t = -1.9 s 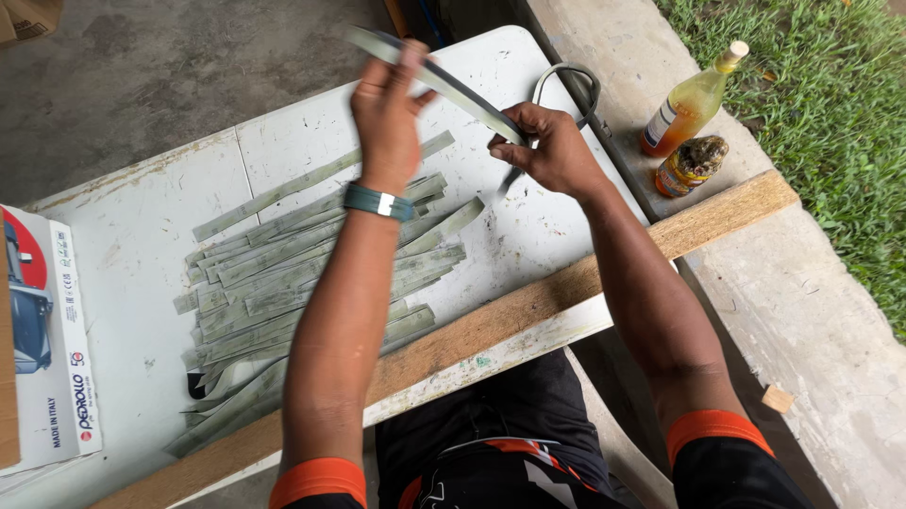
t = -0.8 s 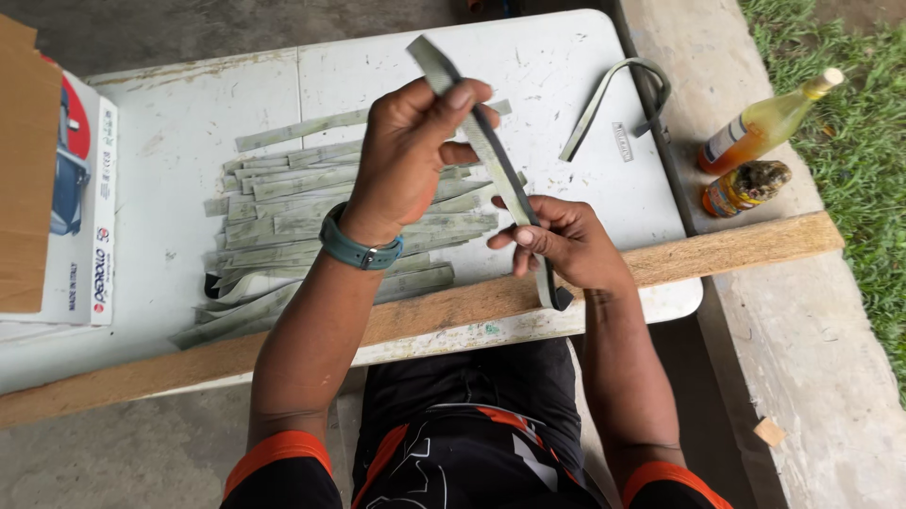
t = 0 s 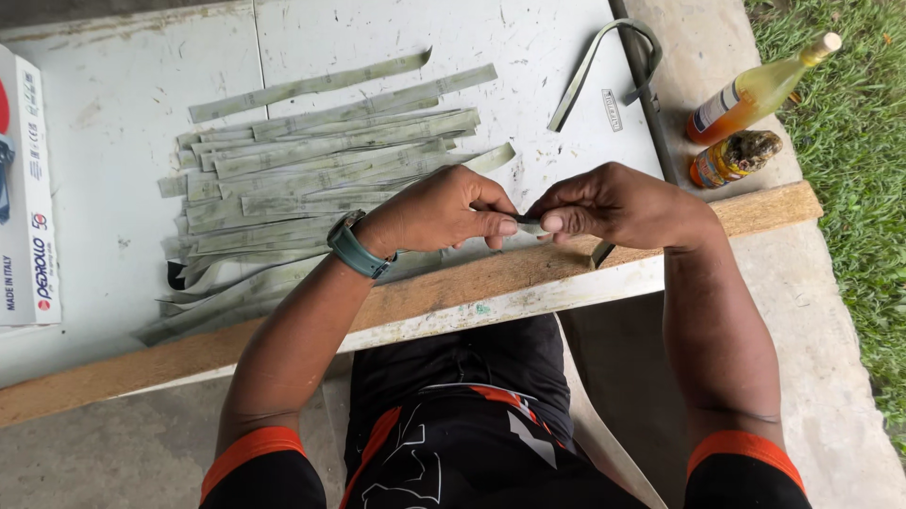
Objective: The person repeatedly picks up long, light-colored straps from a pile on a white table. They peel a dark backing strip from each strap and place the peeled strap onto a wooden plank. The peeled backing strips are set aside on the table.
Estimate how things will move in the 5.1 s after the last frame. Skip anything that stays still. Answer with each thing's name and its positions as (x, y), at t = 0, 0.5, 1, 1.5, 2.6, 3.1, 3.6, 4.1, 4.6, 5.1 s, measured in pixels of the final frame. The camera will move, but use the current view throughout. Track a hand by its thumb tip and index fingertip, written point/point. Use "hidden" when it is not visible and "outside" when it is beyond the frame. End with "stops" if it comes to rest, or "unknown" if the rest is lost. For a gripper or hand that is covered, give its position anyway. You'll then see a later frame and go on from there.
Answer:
pale green strap with black folded edge: (535, 225) (529, 228) (522, 244) (494, 242) (499, 225) (499, 217) (492, 235) (349, 225) (444, 215) (373, 229)
left hand: (509, 232)/(509, 231) (506, 233)/(504, 243) (508, 235)/(499, 246) (480, 242)/(468, 244) (493, 182)/(505, 168) (483, 174)/(489, 160) (462, 170)/(483, 167) (136, 105)/(159, 85) (432, 147)/(451, 142) (146, 209)/(169, 202)
right hand: (547, 230)/(534, 226) (533, 233)/(529, 237) (528, 240)/(525, 244) (503, 242)/(502, 234) (498, 223)/(488, 226) (498, 219)/(489, 218) (506, 214)/(479, 225) (508, 283)/(504, 289) (465, 196)/(447, 212) (565, 246)/(560, 254)

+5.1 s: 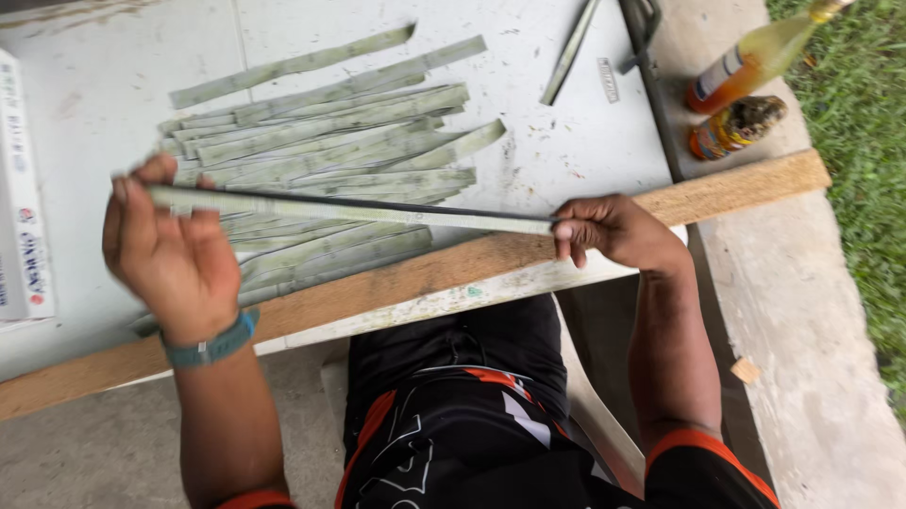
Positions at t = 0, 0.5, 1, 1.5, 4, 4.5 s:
pale green strap with black folded edge: (361, 209) (490, 204) (486, 244) (517, 224) (582, 86) (582, 86)
pale green strap with black folded edge: (586, 17) (586, 17) (586, 17) (586, 17) outside (587, 114)
left hand: (122, 190)/(146, 183) (475, 241)/(480, 204) (594, 186)/(580, 191) (541, 203)/(547, 208) (552, 4)/outside (504, 194)/(519, 196)
right hand: (562, 225)/(557, 233) (580, 203)/(581, 198) (611, 163)/(613, 187) (629, 137)/(621, 165) outside (771, 55)/(770, 23)

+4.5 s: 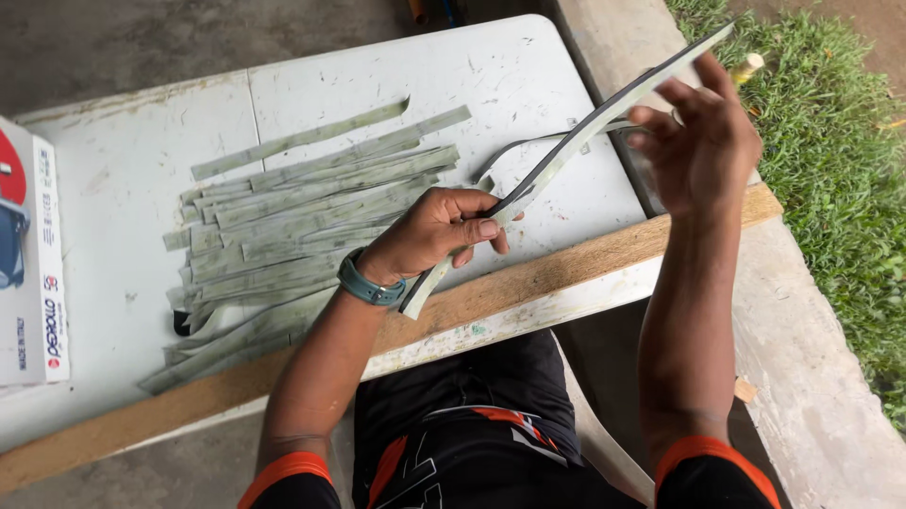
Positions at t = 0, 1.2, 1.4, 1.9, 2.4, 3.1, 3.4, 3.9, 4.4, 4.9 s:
pale green strap with black folded edge: (559, 156) (481, 266) (484, 255) (504, 276) (520, 263) (500, 240) (493, 242) (505, 243) (514, 237) (507, 241)
left hand: (495, 229)/(508, 231) (494, 273)/(519, 236) (487, 263)/(516, 232) (470, 263)/(492, 269) (460, 277)/(468, 257) (473, 270)/(476, 238) (462, 248)/(461, 241) (490, 248)/(487, 238) (502, 238)/(505, 231) (502, 240)/(492, 240)
right hand: (705, 98)/(700, 74) (683, 244)/(724, 216) (691, 254)/(705, 209) (550, 293)/(531, 262) (559, 274)/(536, 234) (504, 248)/(495, 243) (510, 247)/(503, 241) (527, 241)/(521, 233) (528, 235)/(529, 235) (515, 248)/(518, 249)

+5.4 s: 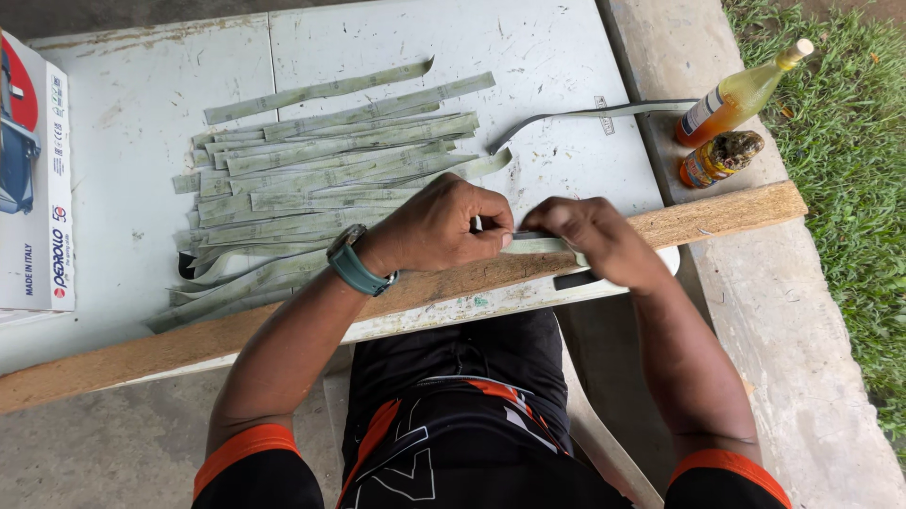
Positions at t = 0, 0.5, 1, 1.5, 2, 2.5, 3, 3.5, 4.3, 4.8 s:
pale green strap with black folded edge: (521, 243) (513, 240) (495, 236) (493, 236) (503, 229) (547, 234) (542, 214) (492, 278) (567, 85) (569, 81)
left hand: (506, 243)/(499, 246) (507, 240)/(501, 239) (461, 230)/(451, 233) (383, 205)/(379, 206) (366, 204)/(366, 211) (466, 241)/(463, 244) (449, 206)/(448, 211) (430, 269)/(437, 260) (478, 113)/(475, 119) (436, 160)/(449, 178)
right hand: (551, 216)/(536, 230) (529, 233)/(535, 240) (526, 235)/(529, 241) (539, 251)/(544, 268) (651, 266)/(652, 259) (518, 256)/(549, 240) (546, 282)/(567, 272) (523, 330)/(503, 300) (652, 23)/(641, 16) (558, 227)/(595, 199)

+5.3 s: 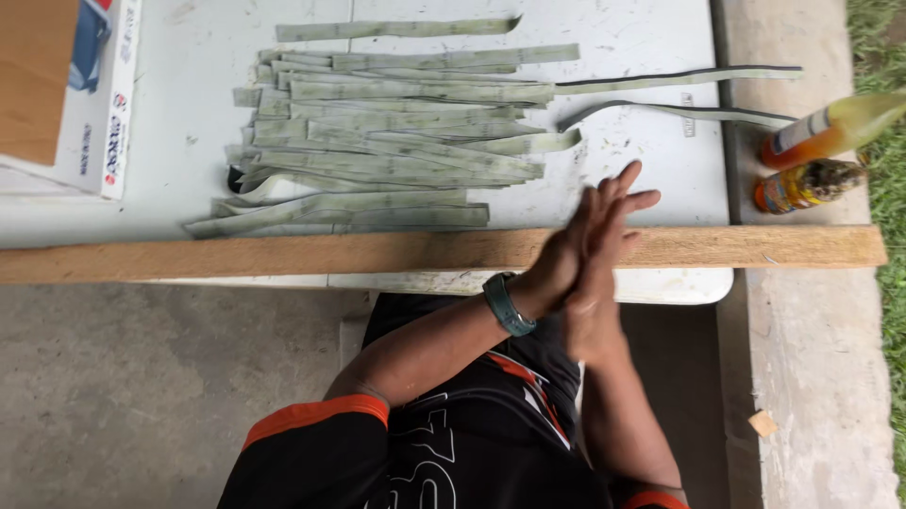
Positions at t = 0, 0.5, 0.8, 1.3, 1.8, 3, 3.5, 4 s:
pile of pale green straps: (389, 134) (389, 134) (389, 134) (389, 134) (389, 134) (402, 134) (375, 133) (356, 149)
curled pale green and black strap: (340, 215) (340, 215) (340, 215) (340, 215) (441, 215) (313, 216) stops
left hand: (606, 217)/(632, 163) (399, 214)/(387, 183) (418, 253)/(411, 217) (427, 244)/(423, 211) (449, 248)/(444, 220) (402, 156)/(388, 111) (369, 166)/(358, 118) (394, 172)/(388, 151)
right hand: (579, 288)/(624, 199) (635, 198)/(631, 190) (608, 208)/(609, 185) (521, 229)/(528, 203) (470, 214)/(468, 208) (541, 154)/(544, 114) (427, 142)/(439, 114) (515, 150)/(501, 134)

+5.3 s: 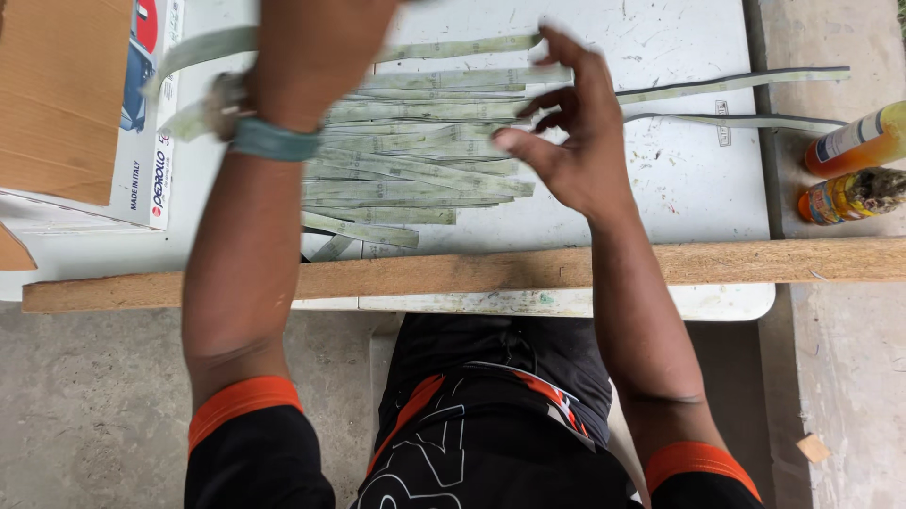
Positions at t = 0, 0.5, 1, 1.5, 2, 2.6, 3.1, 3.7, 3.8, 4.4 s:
flat pale green strap with black back: hidden (138, 83) (446, 144) (585, 259) (533, 283) stops
twisted black and pale green strap: hidden (395, 146) (425, 161) (450, 173) stops
right hand: (503, 150)/(552, 55) (410, 60)/(408, 41) (549, 165)/(570, 96) (716, 246)/(722, 240) (734, 243)/(742, 237) (707, 260)/(710, 244) (719, 288)/(728, 251) (731, 288)/(690, 301) (708, 296)/(672, 287) (783, 272)/(730, 266)

